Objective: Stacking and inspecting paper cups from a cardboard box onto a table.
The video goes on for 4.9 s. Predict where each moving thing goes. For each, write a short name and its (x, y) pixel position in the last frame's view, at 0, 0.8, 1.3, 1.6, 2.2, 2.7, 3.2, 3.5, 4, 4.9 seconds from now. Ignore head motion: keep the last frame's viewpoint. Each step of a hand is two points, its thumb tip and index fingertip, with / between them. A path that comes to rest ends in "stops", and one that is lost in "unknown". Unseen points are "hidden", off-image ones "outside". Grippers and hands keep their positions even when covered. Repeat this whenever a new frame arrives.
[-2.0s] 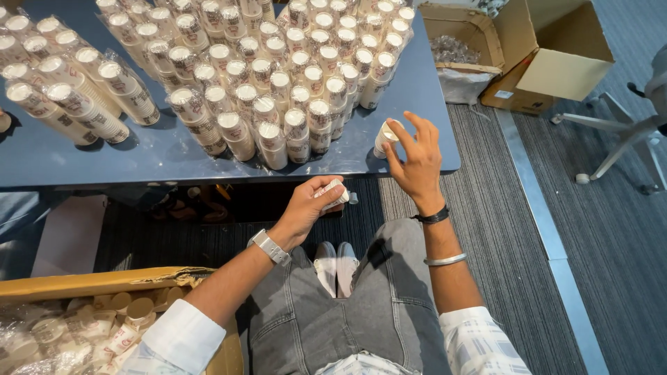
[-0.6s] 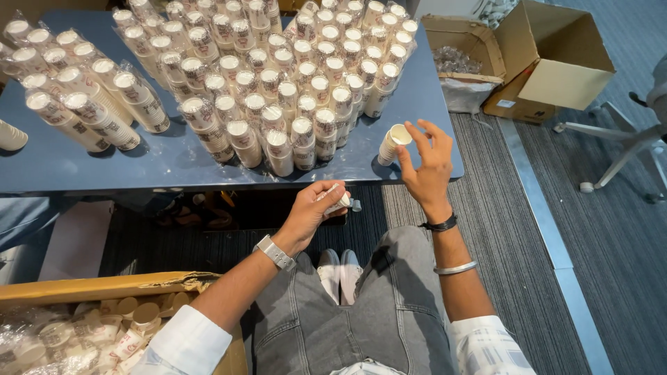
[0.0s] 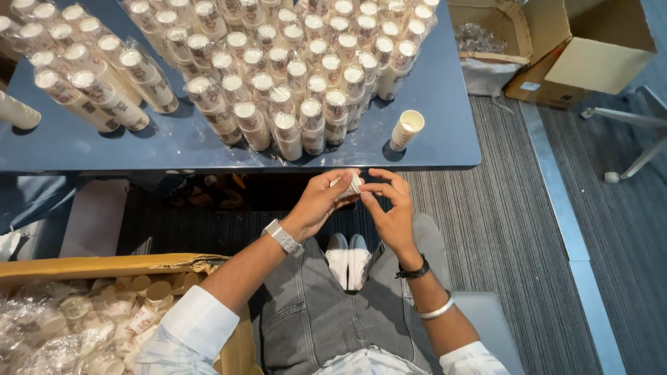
small bunch of nested paper cups: (349, 184) (351, 190) (353, 185) (357, 172) (416, 119) (407, 123) hidden hidden hidden hidden
left hand: (346, 174)/(359, 176) (356, 184)/(362, 178) (342, 172)/(359, 174) (340, 171)/(354, 167) (340, 174)/(349, 176) (338, 169)/(348, 176) (322, 176)/(331, 173) (154, 211)/(167, 201) (172, 322)/(154, 305) (186, 304)/(175, 304)
right hand: (363, 198)/(363, 187) (421, 129)/(423, 119) (374, 170)/(394, 140) (366, 184)/(369, 179) (415, 130)/(415, 122) (396, 139)/(409, 108) (371, 174)/(394, 151) (354, 230)/(360, 217) (345, 246)/(345, 238) (344, 245)/(346, 239)

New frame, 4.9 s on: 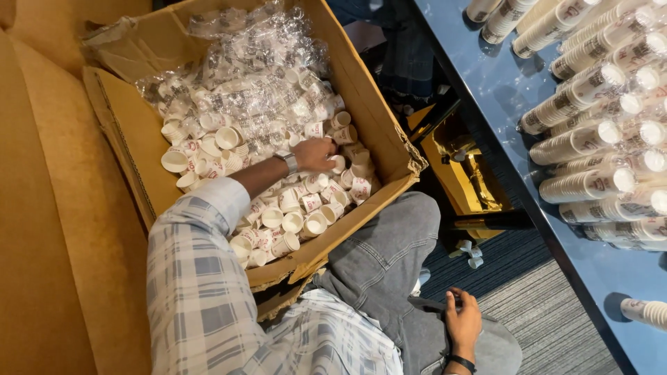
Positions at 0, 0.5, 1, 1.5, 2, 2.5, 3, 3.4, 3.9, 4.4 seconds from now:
short stack of printed paper cups: hidden hidden hidden hidden (343, 147) (501, 261) (513, 300) (546, 304) (548, 306) (546, 313)
left hand: (336, 171)/(327, 159) (319, 168)/(329, 158) (323, 150)/(323, 147) (316, 150)/(324, 153) (334, 149)/(341, 150) (486, 260)/(504, 261) (508, 282)/(526, 277) (553, 297)/(545, 295) (561, 328)/(550, 315) (556, 334)/(545, 319)
right hand: (449, 289)/(453, 287) (446, 289)/(450, 286) (446, 291)/(450, 288) (447, 289)/(452, 286) (464, 284)/(463, 277) (490, 268)/(530, 254) (501, 310)/(535, 286) (550, 314)/(567, 316) (549, 330)/(552, 323) outside

